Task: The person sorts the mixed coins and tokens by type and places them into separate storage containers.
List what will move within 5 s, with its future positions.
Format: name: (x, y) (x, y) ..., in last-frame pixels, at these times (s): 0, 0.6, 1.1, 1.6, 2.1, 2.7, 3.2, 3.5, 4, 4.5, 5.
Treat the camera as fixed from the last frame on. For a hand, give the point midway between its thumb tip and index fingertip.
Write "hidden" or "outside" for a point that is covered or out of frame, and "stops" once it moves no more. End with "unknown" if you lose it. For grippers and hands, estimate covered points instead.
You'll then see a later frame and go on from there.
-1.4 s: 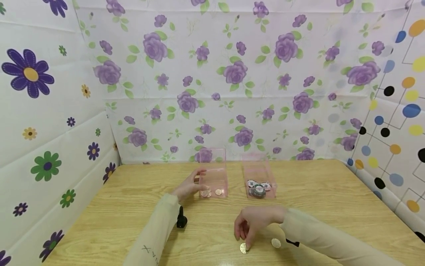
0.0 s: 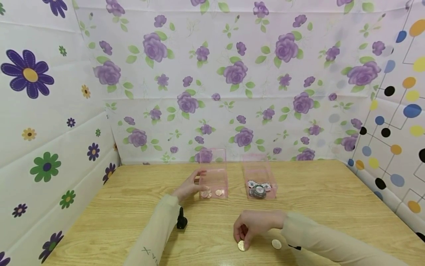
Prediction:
gold coin: (242, 246) (239, 233) (237, 214) (234, 199) (232, 188) (224, 178) (220, 177) (220, 177) (212, 192) stops
right hand: (239, 240) (237, 226) (235, 207) (232, 193) (231, 183) (224, 175) (220, 173) (220, 170) (221, 167) (229, 177) (238, 186)

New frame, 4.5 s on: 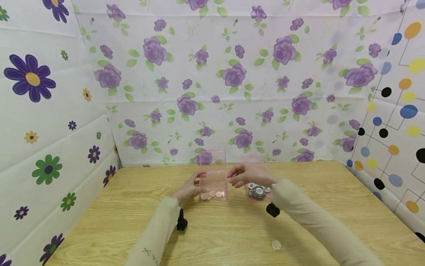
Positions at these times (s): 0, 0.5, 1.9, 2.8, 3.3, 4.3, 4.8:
gold coin: (276, 245) (276, 245) (276, 245) (276, 245) (277, 244) (272, 237) (265, 224)
right hand: (229, 178) (237, 187) (263, 220) (270, 234) (270, 235) (268, 228) (261, 216)

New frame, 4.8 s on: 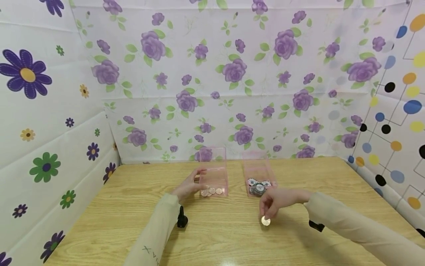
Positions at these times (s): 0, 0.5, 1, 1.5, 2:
gold coin: (266, 221) (255, 208) (246, 194) (237, 181) (226, 176)
right hand: (262, 213) (252, 201) (244, 187) (235, 175) (227, 172)

